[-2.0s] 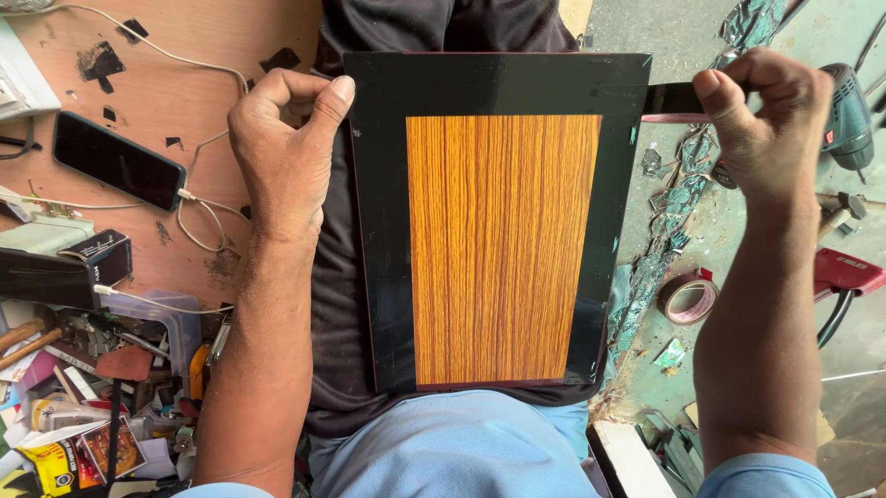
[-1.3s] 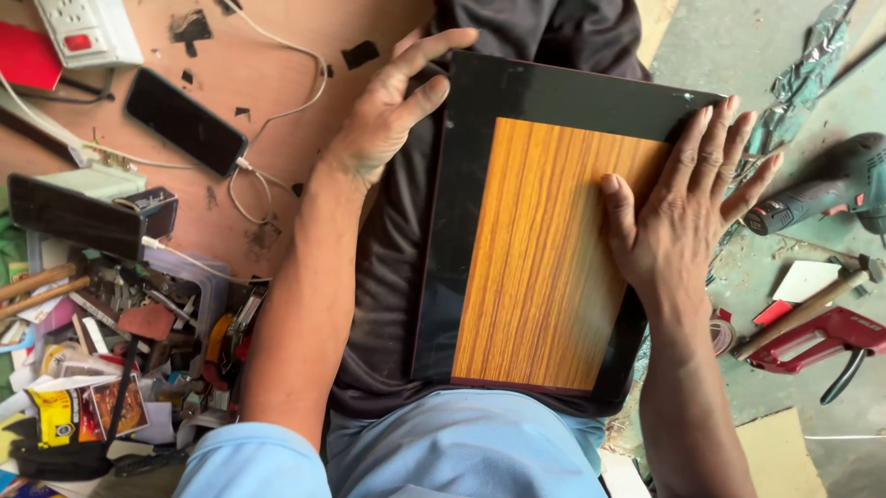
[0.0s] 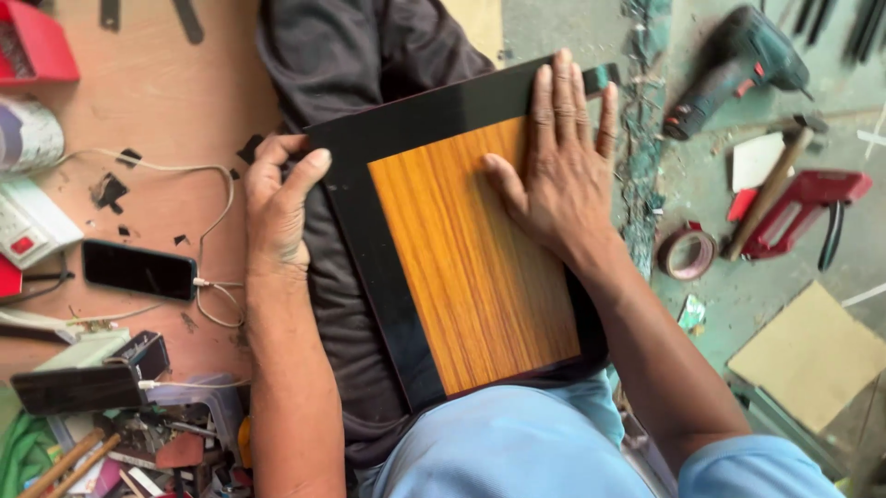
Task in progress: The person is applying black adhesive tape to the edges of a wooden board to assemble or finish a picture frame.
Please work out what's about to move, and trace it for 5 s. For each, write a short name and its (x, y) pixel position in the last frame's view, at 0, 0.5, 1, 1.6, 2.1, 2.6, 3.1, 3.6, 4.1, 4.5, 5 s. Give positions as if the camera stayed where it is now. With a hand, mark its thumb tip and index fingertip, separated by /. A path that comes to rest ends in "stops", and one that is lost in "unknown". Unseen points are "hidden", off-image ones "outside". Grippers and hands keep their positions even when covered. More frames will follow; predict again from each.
wood-grain board with black taped border: (464, 242) (442, 231) (451, 244) (451, 244) (451, 244) (451, 244) (480, 276) (470, 266) (559, 205) (564, 189) (550, 249)
black adhesive tape roll: (598, 80) (598, 80) (598, 80) (604, 69) (640, 51) (643, 30) outside (505, 1) (500, 92) (499, 125) (474, 150)
white utility knife: hidden hidden (536, 155) (652, 182) (596, 124) (589, 149) (591, 178) (593, 201) hidden hidden hidden
left hand: (324, 159)/(317, 146) (321, 154)/(288, 108) (442, 139)/(433, 73) (603, 79)/(604, 72) (618, 69)/(633, 47) (622, 46)/(635, 25) (535, 30)/outside (505, 80)/(525, 25) (491, 146)/(520, 116) (490, 186)/(510, 151) (470, 208)/(466, 166)
right hand: (483, 154)/(548, 69) (594, 235)/(617, 189) (539, 190)/(554, 186) (678, 208)/(680, 189) (622, 149)/(630, 120) (613, 171)/(616, 140) (562, 160)/(596, 103) (575, 324)/(591, 296) (666, 262)/(679, 245) (703, 185)/(701, 160) (614, 56)/(606, 26)

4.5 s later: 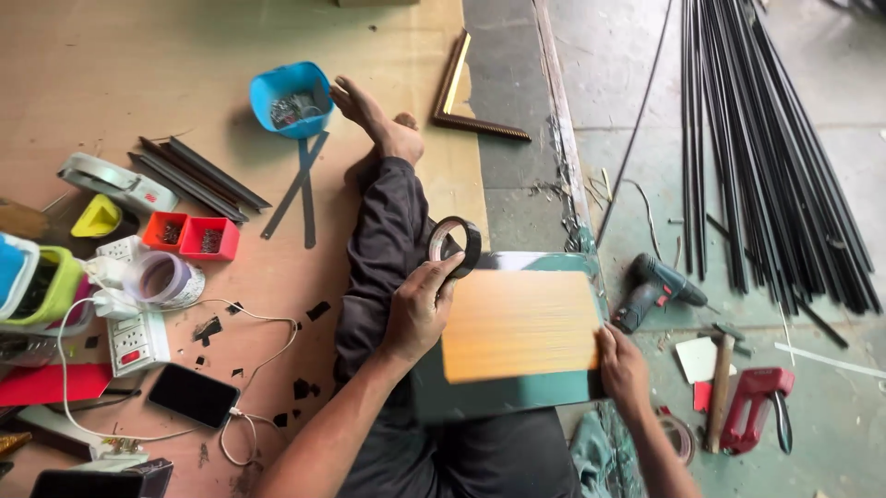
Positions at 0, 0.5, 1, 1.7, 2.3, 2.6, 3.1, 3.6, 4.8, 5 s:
wood-grain board with black taped border: (512, 335) (499, 349) (494, 388) (459, 360) (459, 310) (459, 310) (459, 310) (459, 310) (396, 272) (399, 271)
black adhesive tape roll: (454, 248) (440, 257) (426, 249) (411, 245) (403, 243) (429, 243) (471, 310) (477, 315) (526, 253) (523, 253)
left hand: (452, 282)/(458, 253) (441, 292)/(438, 261) (429, 280)/(421, 248) (416, 269)/(406, 247) (414, 265)/(402, 245) (434, 269)/(427, 250) (461, 338)/(459, 308) (451, 330)/(441, 329) (352, 293)/(346, 303) (351, 294)/(346, 304)
right hand: (605, 332)/(603, 323) (521, 251)/(517, 243) (487, 285)/(491, 255) (455, 270)/(464, 272) (511, 233)/(514, 244) (547, 245)/(551, 234) (481, 349)/(493, 325) (471, 345)/(491, 329) (505, 262)/(522, 260) (494, 260)/(520, 261)

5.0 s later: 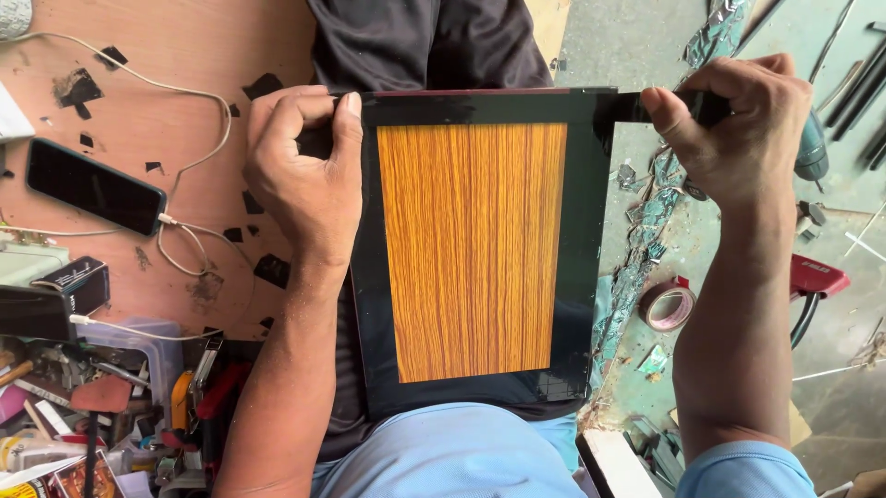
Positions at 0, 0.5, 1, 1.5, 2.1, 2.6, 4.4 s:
wood-grain board with black taped border: (472, 252) (471, 251) (466, 251) (449, 254) (446, 255) (394, 296) (409, 263)
black adhesive tape roll: (706, 108) (709, 97) (668, 91) (655, 93) stops
left hand: (352, 97)/(339, 116) (349, 99)/(340, 119) (349, 99)/(339, 117) (354, 98)/(340, 113) (345, 93)/(332, 107) (317, 94)/(306, 88) (297, 84)/(303, 81)
right hand: (646, 104)/(685, 117) (644, 100)/(685, 108) (617, 89)/(647, 87) (480, 179)/(572, 88) (335, 197)/(391, 89) (307, 209)/(328, 96) (437, 182)/(485, 129)

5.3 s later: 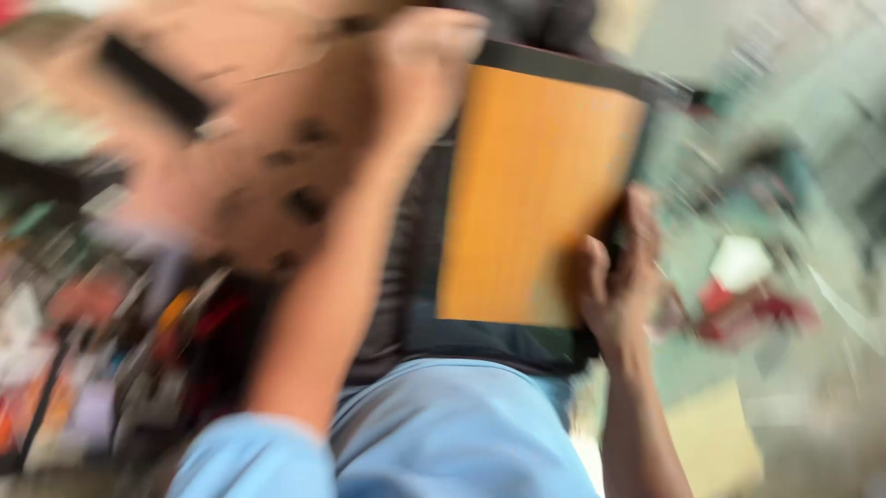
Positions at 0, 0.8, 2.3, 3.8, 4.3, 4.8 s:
wood-grain board with black taped border: (533, 205) (565, 210) stops
black adhesive tape roll: (681, 97) (681, 97) hidden outside (551, 1) outside
white utility knife: hidden (645, 229) (624, 229) hidden hidden hidden
left hand: (453, 26)/(469, 29) (762, 99)/(724, 95) unknown
right hand: (594, 241)/(634, 195) (629, 223)/(638, 245) (739, 209)/(744, 206) (829, 159)/(821, 152) unknown

